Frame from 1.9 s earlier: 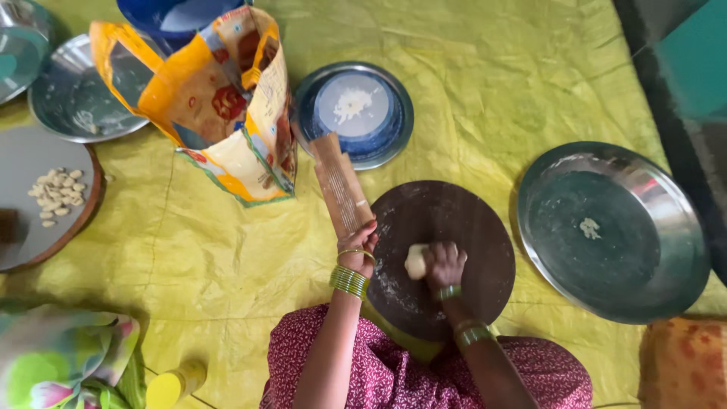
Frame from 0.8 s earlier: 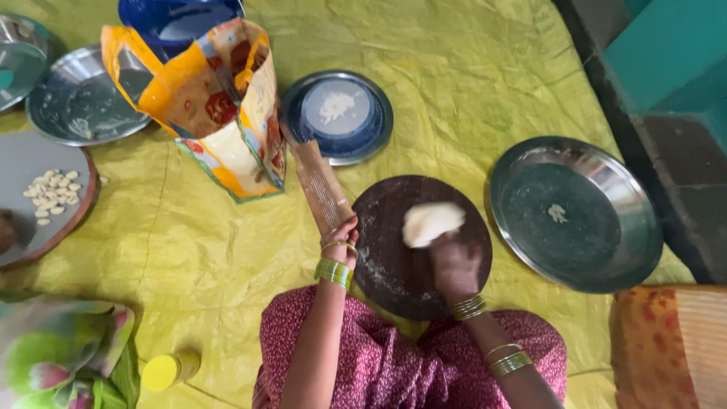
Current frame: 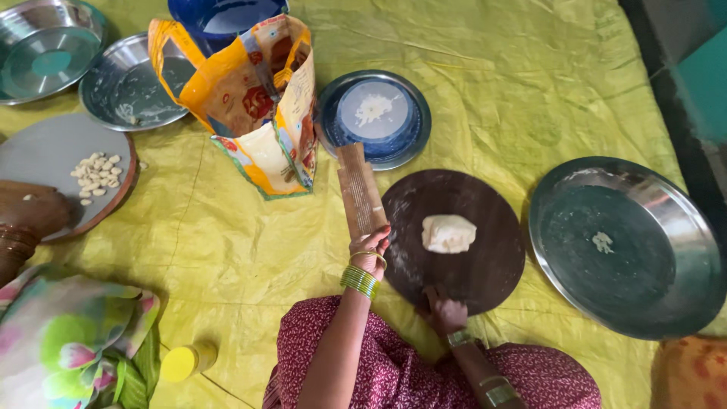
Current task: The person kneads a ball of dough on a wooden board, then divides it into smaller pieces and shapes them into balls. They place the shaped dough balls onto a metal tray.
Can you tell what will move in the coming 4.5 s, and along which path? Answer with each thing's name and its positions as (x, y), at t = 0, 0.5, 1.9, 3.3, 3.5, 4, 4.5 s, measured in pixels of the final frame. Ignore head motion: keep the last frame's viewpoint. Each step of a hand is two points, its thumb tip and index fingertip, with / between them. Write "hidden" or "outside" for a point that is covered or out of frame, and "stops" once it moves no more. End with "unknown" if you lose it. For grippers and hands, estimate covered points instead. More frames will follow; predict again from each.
ball of pale dough: (449, 234) (447, 216) (482, 251) (455, 253) (452, 249) (477, 240) (602, 198)
ridged wooden paddle: (361, 193) (366, 189) (361, 186) (359, 183) (375, 187) (369, 185) (362, 191)
right hand: (414, 311)/(426, 291) (423, 238)/(443, 199) (490, 237)/(502, 239) (428, 287)/(450, 237) (439, 290)/(437, 253) (470, 243)/(481, 238) (558, 197)/(608, 174)

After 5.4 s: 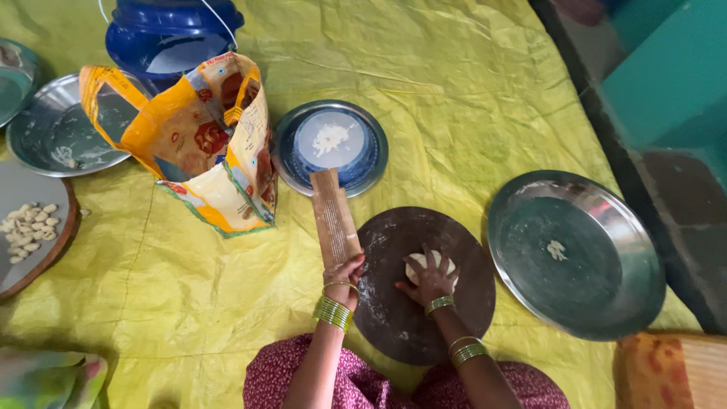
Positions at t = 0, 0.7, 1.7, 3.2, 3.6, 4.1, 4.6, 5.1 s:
ball of pale dough: (429, 268) (438, 255) (423, 297) (405, 257) (417, 277) (422, 284) stops
ridged wooden paddle: (335, 220) (338, 213) (327, 225) (340, 220) (347, 222) (354, 231) (424, 300) (538, 268)
left hand: (360, 257)/(357, 253) (363, 256)/(359, 254) (353, 258)/(346, 253) (365, 260)/(360, 257) (369, 257)/(361, 255) (372, 271)/(365, 268) (394, 317)/(399, 309) (396, 302)/(398, 288)
right hand: (397, 288)/(405, 256) (433, 237)/(446, 247) (410, 345)/(411, 310) (405, 265)/(410, 252) (392, 311)/(408, 267) (490, 267)/(491, 249) (460, 311)/(454, 276) (508, 268)/(521, 289)

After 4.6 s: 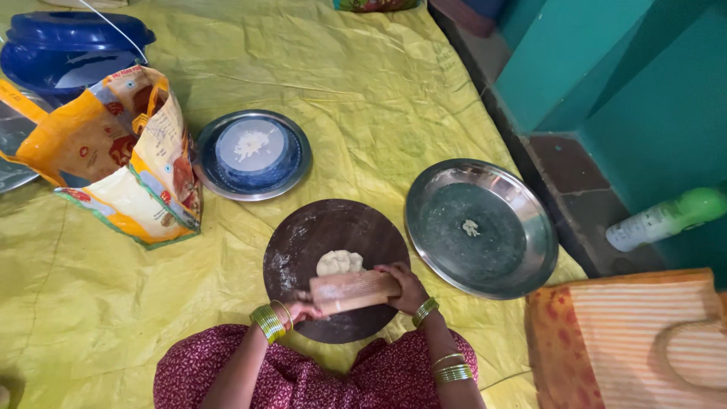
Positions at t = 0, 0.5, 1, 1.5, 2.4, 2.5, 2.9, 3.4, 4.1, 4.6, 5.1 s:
ball of pale dough: (340, 265) (340, 265) (340, 265) (340, 265) (340, 265) (340, 265) (340, 265) (340, 265) (339, 272) (340, 269) (363, 254)
ridged wooden paddle: (353, 291) (455, 250) (437, 250) stops
left hand: (325, 310)/(331, 303) (329, 298)/(331, 285) (324, 305)/(324, 296) (372, 344)/(358, 305) (347, 343)/(331, 308) (333, 335)/(318, 300) (333, 338)/(318, 305) (331, 341)/(316, 309) (322, 301)/(312, 274) (333, 325)/(314, 293) (329, 317)/(315, 293)
right hand: (388, 296)/(378, 264) (429, 252)/(445, 272) (419, 252)/(439, 268) (462, 315)/(549, 297) (424, 303)/(466, 271) (412, 299)/(450, 268) (416, 308)/(443, 278) (427, 310)/(455, 285) (338, 308)/(320, 258) (336, 277)/(340, 253) (355, 253)/(373, 235)

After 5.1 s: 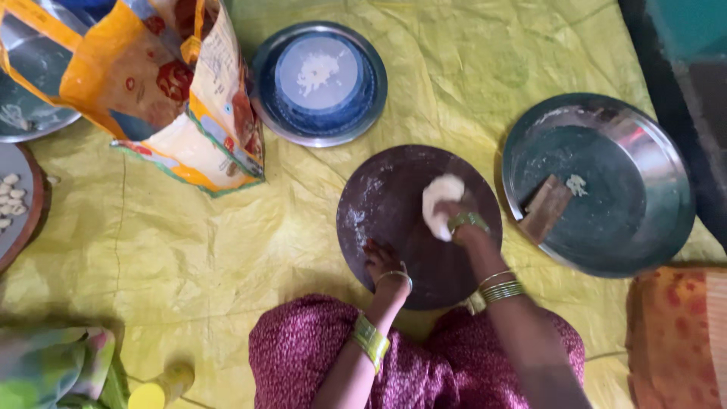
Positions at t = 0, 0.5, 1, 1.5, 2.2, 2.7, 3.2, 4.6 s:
ball of pale dough: (441, 204) (434, 208) (429, 197) (424, 200) (423, 208) (433, 237) (430, 208) (429, 235)
left hand: (396, 265)/(382, 239) (390, 260)/(378, 228) (360, 221)/(362, 202) (367, 223)/(362, 205) (380, 257)/(356, 205) (392, 257)/(359, 211) (372, 247)/(356, 223) (391, 273)/(354, 216)
right hand: (432, 204)/(452, 183) (420, 243)/(424, 238) (435, 230)/(438, 224) (399, 221)/(429, 176) (410, 231)/(431, 199) (460, 221)/(464, 223) (388, 220)/(415, 189) (428, 247)/(443, 216)

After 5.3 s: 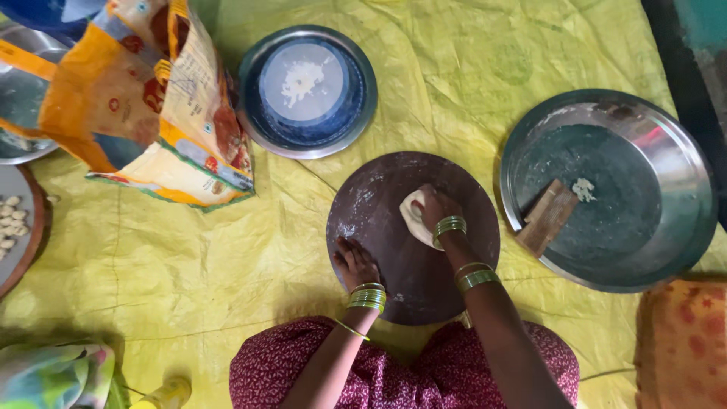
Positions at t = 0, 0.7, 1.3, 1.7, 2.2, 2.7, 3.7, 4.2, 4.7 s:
ball of pale dough: (420, 217) (418, 241) (419, 249) (419, 232) (444, 227) (427, 242) (429, 228) (420, 234) (405, 214)
left hand: (381, 283)/(351, 240) (374, 250)/(353, 223) (372, 251)/(355, 231) (370, 250)/(354, 228) (380, 264)/(355, 225) (377, 266)/(352, 230) (374, 243)/(356, 225) (370, 241)/(355, 223) (371, 256)/(356, 239)
right hand: (420, 195)/(422, 196) (393, 270)/(395, 234) (395, 237)/(388, 220) (414, 204)/(429, 214) (454, 218)/(461, 207) (421, 250)/(430, 218) (427, 238)/(440, 207) (431, 257)/(429, 215) (407, 205)/(401, 186)

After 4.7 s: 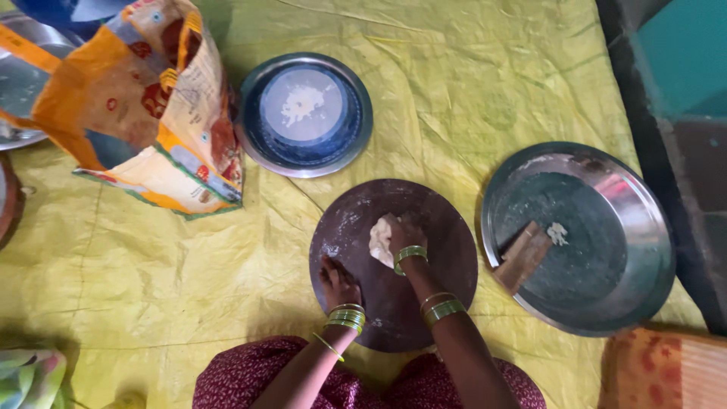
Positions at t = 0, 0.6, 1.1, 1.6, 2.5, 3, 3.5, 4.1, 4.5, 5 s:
ball of pale dough: (386, 241) (403, 265) (397, 259) (400, 224) (402, 258) (396, 238) (392, 237) (415, 263) (414, 236) (410, 229)
left hand: (348, 280)/(335, 261) (354, 261)/(337, 239) (365, 276)/(341, 253) (350, 276)/(336, 257) (359, 258)/(354, 230) (363, 279)/(356, 247) (363, 280)/(356, 247) (362, 287)/(354, 240) (359, 276)/(356, 246) (364, 283)/(357, 243)
right hand: (389, 233)/(384, 213) (405, 291)/(403, 270) (392, 262)/(397, 236) (405, 216)/(397, 198) (382, 286)/(413, 238) (403, 239)/(396, 220) (401, 231)/(397, 216) (421, 259)/(435, 254) (381, 251)/(394, 240) (399, 223)/(408, 217)

